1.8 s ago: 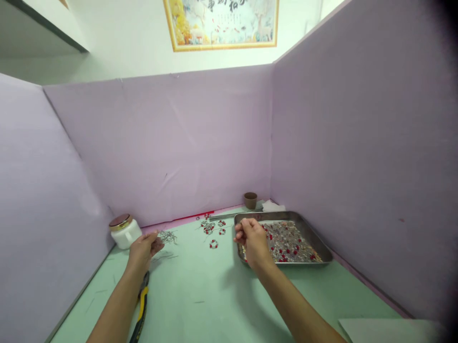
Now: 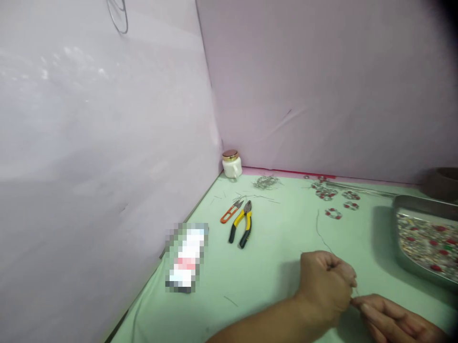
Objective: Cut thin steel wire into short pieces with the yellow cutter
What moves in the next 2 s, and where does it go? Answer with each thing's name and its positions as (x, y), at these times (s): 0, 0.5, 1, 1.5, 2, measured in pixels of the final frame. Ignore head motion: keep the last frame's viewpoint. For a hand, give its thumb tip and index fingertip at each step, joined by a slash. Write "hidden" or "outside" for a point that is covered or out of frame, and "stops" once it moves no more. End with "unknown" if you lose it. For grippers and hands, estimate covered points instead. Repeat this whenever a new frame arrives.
long thin steel wire strand: (347, 276) (329, 258) (348, 258) (370, 260) (399, 285)
left hand: (348, 269)/(350, 275) (325, 241)/(319, 244) (355, 271)/(354, 276) (371, 269)/(363, 277) (397, 297)/(399, 311)

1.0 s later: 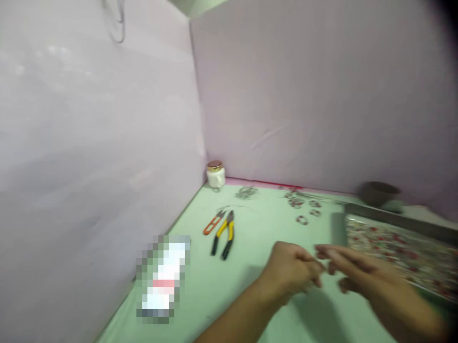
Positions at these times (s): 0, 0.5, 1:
long thin steel wire strand: (313, 261) (329, 260) (349, 279)
left hand: (319, 271)/(318, 276) (330, 268)/(324, 276) (349, 290)/(351, 302)
right hand: (326, 256)/(323, 249) (326, 248)/(323, 255) (345, 238)/(347, 250)

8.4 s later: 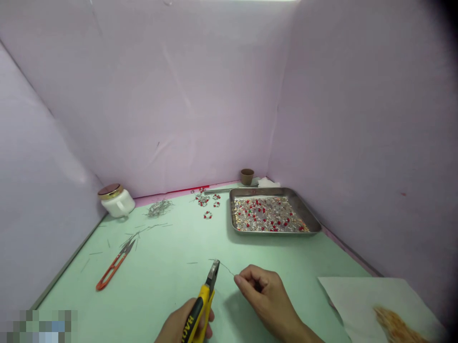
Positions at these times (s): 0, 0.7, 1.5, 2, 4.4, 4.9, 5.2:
yellow and black cutting pliers: (203, 300) (149, 306) (143, 304) (170, 306) hidden hidden hidden
long thin steel wire strand: (235, 276) (194, 315) (201, 308) (220, 301) hidden hidden hidden
left hand: (203, 335)/(208, 324) outside/(156, 310) outside/(136, 334) outside/(177, 330) unknown
right hand: (236, 277)/(241, 292) (248, 279)/(245, 282) (203, 271)/(196, 266) (263, 314)/(261, 323) unknown

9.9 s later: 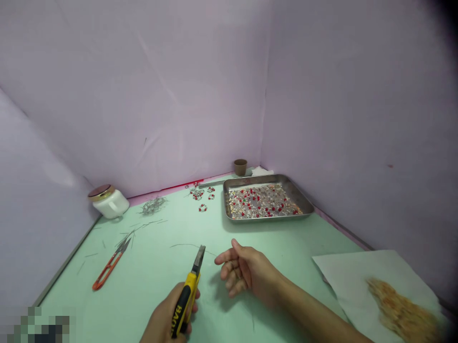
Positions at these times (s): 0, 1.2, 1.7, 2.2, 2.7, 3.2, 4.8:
yellow and black cutting pliers: (189, 288) hidden (194, 293) (190, 292) (185, 291) (186, 291) (142, 280)
long thin steel wire strand: (216, 256) (221, 263) (221, 259) (220, 261) (216, 262) (218, 266) (227, 257)
right hand: (230, 239)/(216, 264) (222, 266)/(225, 278) (230, 267)/(226, 274) (230, 266)/(226, 271) (221, 266)/(216, 272) (221, 271)/(222, 278) (229, 262)/(232, 267)

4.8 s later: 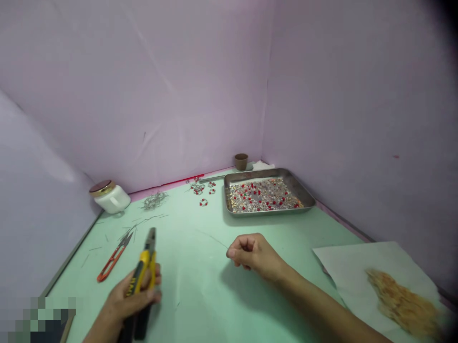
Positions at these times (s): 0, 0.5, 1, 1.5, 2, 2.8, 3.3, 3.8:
yellow and black cutting pliers: (144, 272) (171, 282) (198, 292) (177, 280) (192, 288) (204, 295) (206, 294) hidden
long thin steel wire strand: (228, 250) (221, 255) (222, 259) (223, 256) (221, 261) (220, 257) (221, 255) (217, 258)
right hand: (230, 254)/(233, 259) (229, 260)/(226, 267) (228, 266)/(230, 274) (227, 261)/(229, 269) (224, 268)/(226, 274) (226, 263)/(227, 270) (226, 263)/(226, 271) (225, 264)/(223, 272)

